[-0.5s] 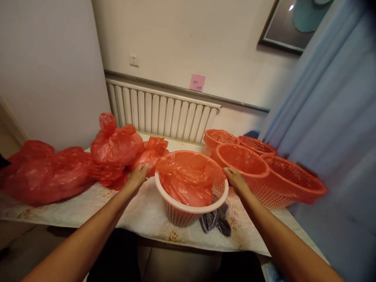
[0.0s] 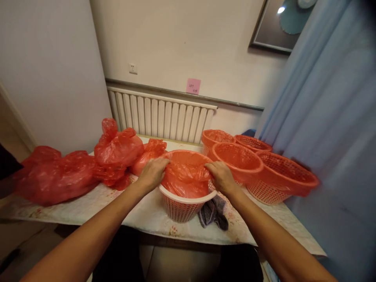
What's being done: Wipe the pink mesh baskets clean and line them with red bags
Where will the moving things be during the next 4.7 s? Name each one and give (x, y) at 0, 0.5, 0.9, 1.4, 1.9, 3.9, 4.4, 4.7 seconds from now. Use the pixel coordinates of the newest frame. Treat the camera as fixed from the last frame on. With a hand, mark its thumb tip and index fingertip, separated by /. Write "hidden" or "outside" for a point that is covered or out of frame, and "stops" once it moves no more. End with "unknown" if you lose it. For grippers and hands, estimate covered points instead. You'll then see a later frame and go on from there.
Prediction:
pink mesh basket: (186, 192) (186, 192) (186, 192) (186, 192) (186, 192) (162, 132) (166, 134) (166, 134)
puffy red plastic bag: (186, 174) (188, 177) (187, 177) (187, 178) (187, 179) (161, 126) (166, 127) (166, 127)
pink mesh basket: (236, 164) (236, 164) (236, 164) (236, 164) (236, 164) (236, 164) (230, 165) (216, 158)
thin red plastic bag: (237, 157) (237, 157) (237, 157) (237, 157) (237, 157) (237, 157) (235, 158) (221, 150)
left hand: (163, 170)/(170, 164) (164, 203)/(169, 203) (167, 205)/(172, 206) (168, 208)/(175, 208) (171, 207)/(175, 210) (159, 192)/(161, 194) (159, 193)/(161, 194) (161, 192)/(160, 197)
right hand: (211, 173)/(205, 168) (217, 203)/(213, 205) (220, 194)/(218, 183) (225, 191)/(218, 188) (218, 200)/(211, 200) (170, 137)/(169, 132) (231, 170)/(231, 167) (223, 167)/(224, 171)

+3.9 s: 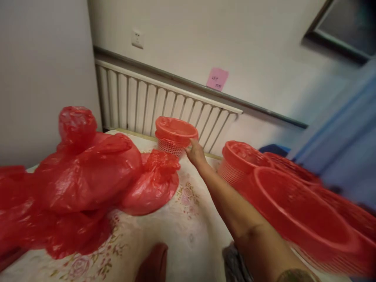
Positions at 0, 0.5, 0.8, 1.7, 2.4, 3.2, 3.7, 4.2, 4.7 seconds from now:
pink mesh basket: (175, 139) (222, 175) stops
puffy red plastic bag: (176, 129) (202, 144) stops
pink mesh basket: (300, 223) (295, 216) (309, 225) hidden hidden hidden hidden hidden hidden
thin red plastic bag: (303, 208) (300, 204) (304, 200) outside outside outside (232, 250) (223, 244) outside
left hand: (163, 252)/(167, 251) (165, 261)/(168, 259) (175, 277)/outside outside outside outside outside outside outside
right hand: (187, 149)/(186, 140) (305, 233)/(302, 225) (339, 260)/(338, 268) unknown

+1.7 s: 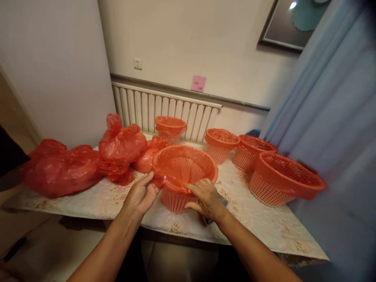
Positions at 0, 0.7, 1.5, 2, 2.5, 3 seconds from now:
thin red plastic bag: (184, 168) (186, 169) (187, 169) (184, 168) (178, 163) (178, 175)
left hand: (155, 174)/(157, 169) (172, 175)/(171, 161) (189, 183)/(189, 188) (186, 180)/(185, 185) (186, 183)/(182, 188) (168, 170)/(172, 171)
right hand: (185, 205)/(186, 187) (195, 196)/(189, 184) (191, 193)/(193, 195) (219, 166)/(216, 165) (195, 139)/(194, 142) (176, 170)/(171, 160)

